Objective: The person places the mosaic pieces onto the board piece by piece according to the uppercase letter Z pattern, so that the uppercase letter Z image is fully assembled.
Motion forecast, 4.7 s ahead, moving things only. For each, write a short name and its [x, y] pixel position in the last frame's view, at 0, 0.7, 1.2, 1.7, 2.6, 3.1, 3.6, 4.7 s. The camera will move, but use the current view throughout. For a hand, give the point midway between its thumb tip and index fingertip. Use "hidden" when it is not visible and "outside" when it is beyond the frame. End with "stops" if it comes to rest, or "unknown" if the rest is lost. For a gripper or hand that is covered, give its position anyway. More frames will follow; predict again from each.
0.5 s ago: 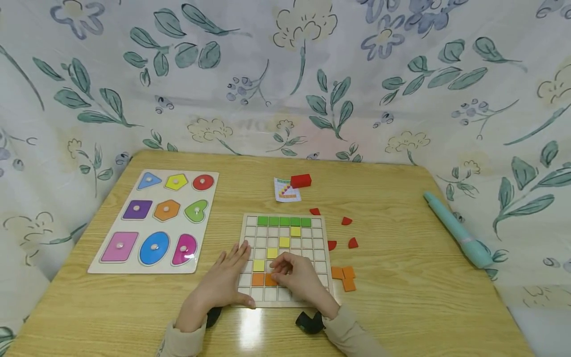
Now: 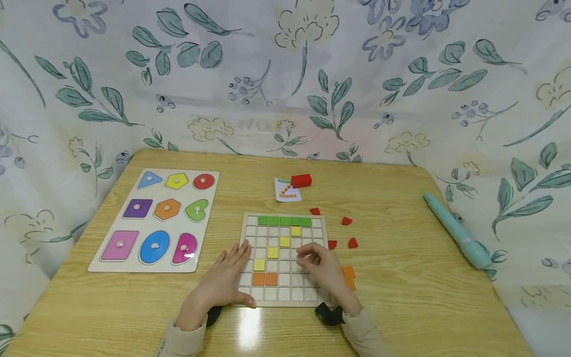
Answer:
orange square tile: [349, 272] [349, 271] [348, 262] [294, 266] [285, 279] stops
orange square tile: [338, 272] [338, 272] [338, 272] hidden hidden [338, 270] [338, 271] [297, 279]
right hand: [291, 258] [342, 269] [340, 259] [290, 258] [296, 258] [332, 264] [332, 265] [289, 271]

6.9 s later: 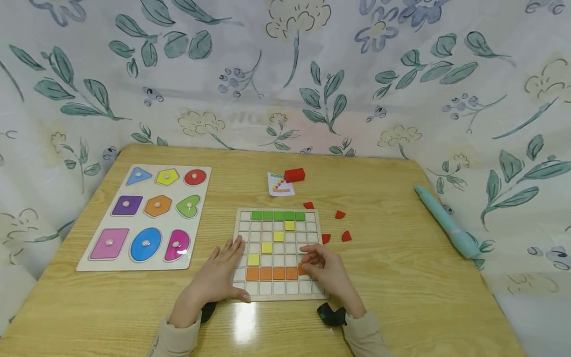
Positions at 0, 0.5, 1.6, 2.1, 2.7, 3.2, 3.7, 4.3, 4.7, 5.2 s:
red quarter-circle tile: [326, 238] [326, 238] [318, 220] [307, 220] [300, 227] stops
red quarter-circle tile: [309, 205] [309, 205] [309, 205] [309, 205] [309, 205] [308, 205] [306, 207] [299, 210] [294, 237] [289, 238]
right hand: [295, 260] [300, 255] [309, 220] [294, 222] [291, 224] [301, 205] [301, 206] [294, 210] [286, 233] [281, 236]

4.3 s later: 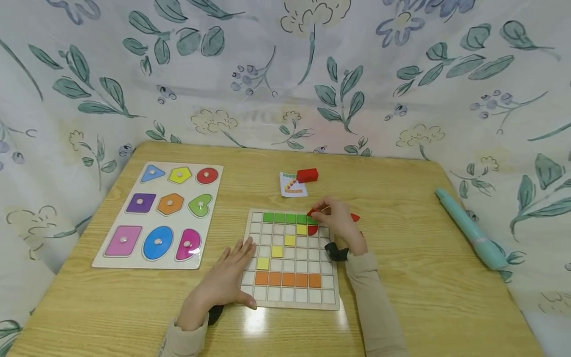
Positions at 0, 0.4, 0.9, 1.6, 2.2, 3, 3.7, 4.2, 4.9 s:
red quarter-circle tile: [311, 212] [306, 240] [300, 240] stops
red quarter-circle tile: [355, 217] [355, 217] [355, 217] [355, 217] [352, 217] [356, 218] [328, 220] [294, 251] [289, 252]
right hand: [306, 212] [298, 236] [292, 239] [292, 240] [334, 214] [346, 218] [325, 218] [291, 245] [290, 244]

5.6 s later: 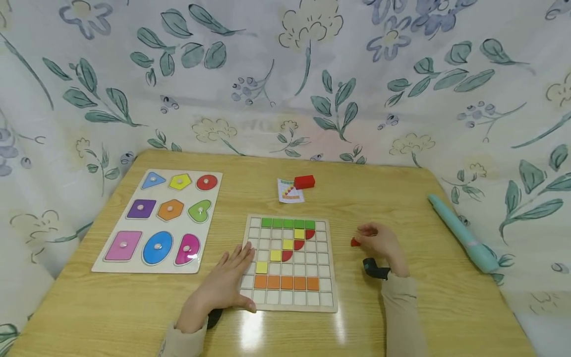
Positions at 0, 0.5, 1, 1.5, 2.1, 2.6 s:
red quarter-circle tile: [355, 242] [354, 240] [349, 233] [336, 231] [302, 244] [274, 267]
right hand: [349, 234] [349, 241] [344, 233] [332, 231] [296, 243] [268, 263]

